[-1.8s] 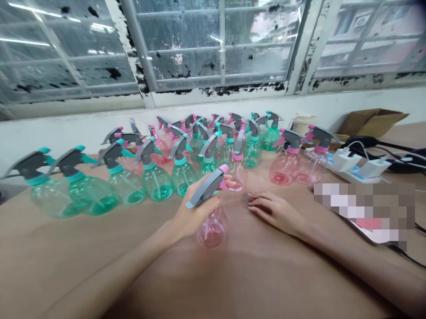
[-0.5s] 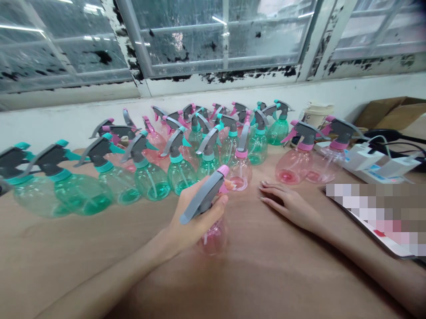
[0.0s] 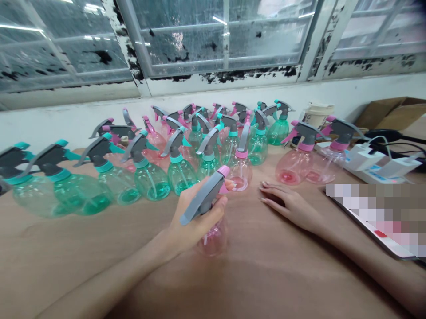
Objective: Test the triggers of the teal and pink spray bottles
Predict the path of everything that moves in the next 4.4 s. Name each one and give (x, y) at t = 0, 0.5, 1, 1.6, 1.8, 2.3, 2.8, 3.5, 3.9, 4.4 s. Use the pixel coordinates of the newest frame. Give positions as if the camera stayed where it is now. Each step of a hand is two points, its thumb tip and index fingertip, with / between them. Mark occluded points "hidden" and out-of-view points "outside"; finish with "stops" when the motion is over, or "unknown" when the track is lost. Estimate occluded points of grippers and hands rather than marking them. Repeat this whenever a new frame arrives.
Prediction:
left hand: (225, 198)/(213, 205) (227, 198)/(227, 192) (227, 197)/(221, 200) (227, 201)/(219, 202) (232, 204)/(224, 200) (232, 202)/(225, 209) (222, 208)/(216, 209) (222, 204)/(222, 207) (221, 210)/(219, 212) (226, 205)/(230, 206)

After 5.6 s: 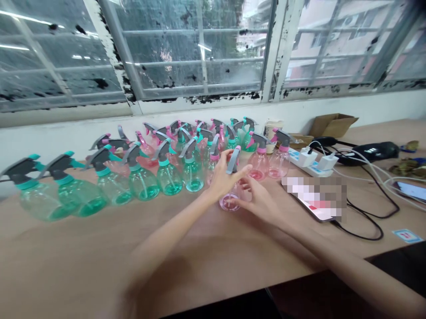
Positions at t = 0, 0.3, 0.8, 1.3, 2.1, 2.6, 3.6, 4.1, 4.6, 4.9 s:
pale pink spray bottle: (230, 184) (237, 172) (237, 164) stops
pink spray bottle: (259, 159) (259, 159) (259, 159) (259, 159) (259, 180) (213, 212) (193, 201) stops
left hand: (249, 167)/(237, 152) (235, 194)/(227, 173) (228, 221)/(229, 204) (223, 219)/(224, 206) (231, 205)/(229, 195) (217, 220)/(216, 199) (201, 186)/(208, 179) (204, 181)/(203, 185) stops
right hand: (231, 199)/(237, 182) (237, 182)/(244, 169) (235, 172)/(240, 161) (259, 164)/(262, 161) (251, 190)/(262, 173) (215, 229)/(222, 210) (222, 207)/(219, 199) stops

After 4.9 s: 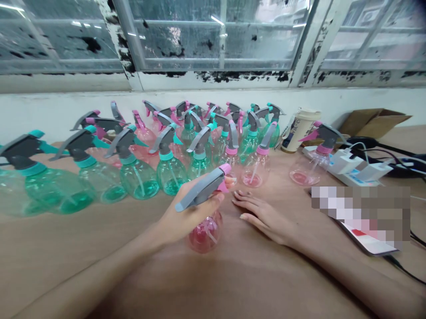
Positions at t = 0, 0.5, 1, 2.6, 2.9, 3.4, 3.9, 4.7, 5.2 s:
left hand: (224, 194)/(223, 194) (225, 194)/(229, 187) (224, 191)/(220, 200) (221, 196)/(217, 201) (219, 196)/(215, 201) (223, 193)/(220, 192) (225, 191)/(221, 193) (222, 192)/(224, 181) (232, 187)/(222, 193)
right hand: (240, 218)/(231, 202) (239, 218)/(231, 202) (239, 219)/(231, 203) (243, 214)/(233, 203) (243, 215)/(233, 203) (243, 216)/(233, 203) (242, 217)/(233, 203) (242, 220)/(234, 203) (239, 229)/(232, 205)

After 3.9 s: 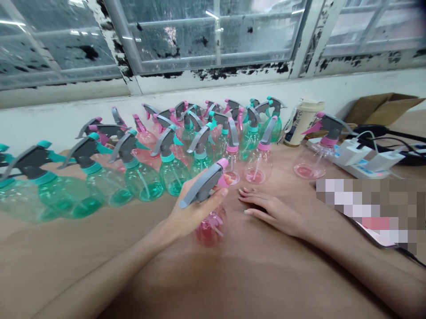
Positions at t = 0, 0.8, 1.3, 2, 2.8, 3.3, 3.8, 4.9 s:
pink spray bottle: (210, 211) (210, 210) (209, 212) (223, 207) (291, 159) (286, 155) stops
pale pink spray bottle: (317, 152) (317, 152) (317, 152) (317, 152) (317, 152) (317, 152) (321, 151) (245, 262)
left hand: (227, 190)/(223, 192) (224, 190)/(225, 180) (233, 186)/(223, 192) (242, 209)/(223, 159) (216, 229)/(215, 204) (211, 226)/(213, 203) (212, 223)/(211, 201) (223, 245)/(227, 224)
right hand: (246, 214)/(237, 201) (246, 217)/(237, 200) (243, 226)/(235, 202) (212, 245)/(220, 198) (290, 172)/(294, 152) (291, 165)/(297, 146) (314, 145)/(312, 141) (231, 248)/(238, 225)

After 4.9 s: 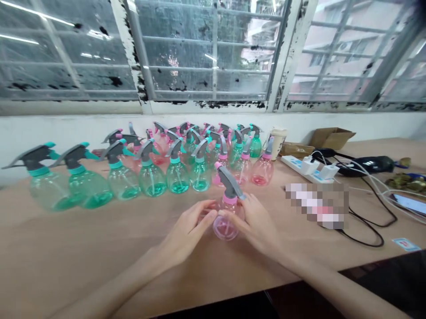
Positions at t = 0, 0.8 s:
pale pink spray bottle: (228, 211) (209, 213)
left hand: (215, 210)/(218, 204) (226, 211)/(217, 177)
right hand: (220, 213)/(226, 204) (205, 242)/(217, 206)

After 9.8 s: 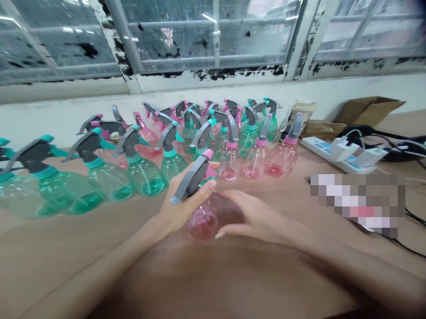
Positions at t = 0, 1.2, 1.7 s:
right hand: (218, 236)/(214, 194) (308, 151)/(316, 139) (304, 160)/(338, 133)

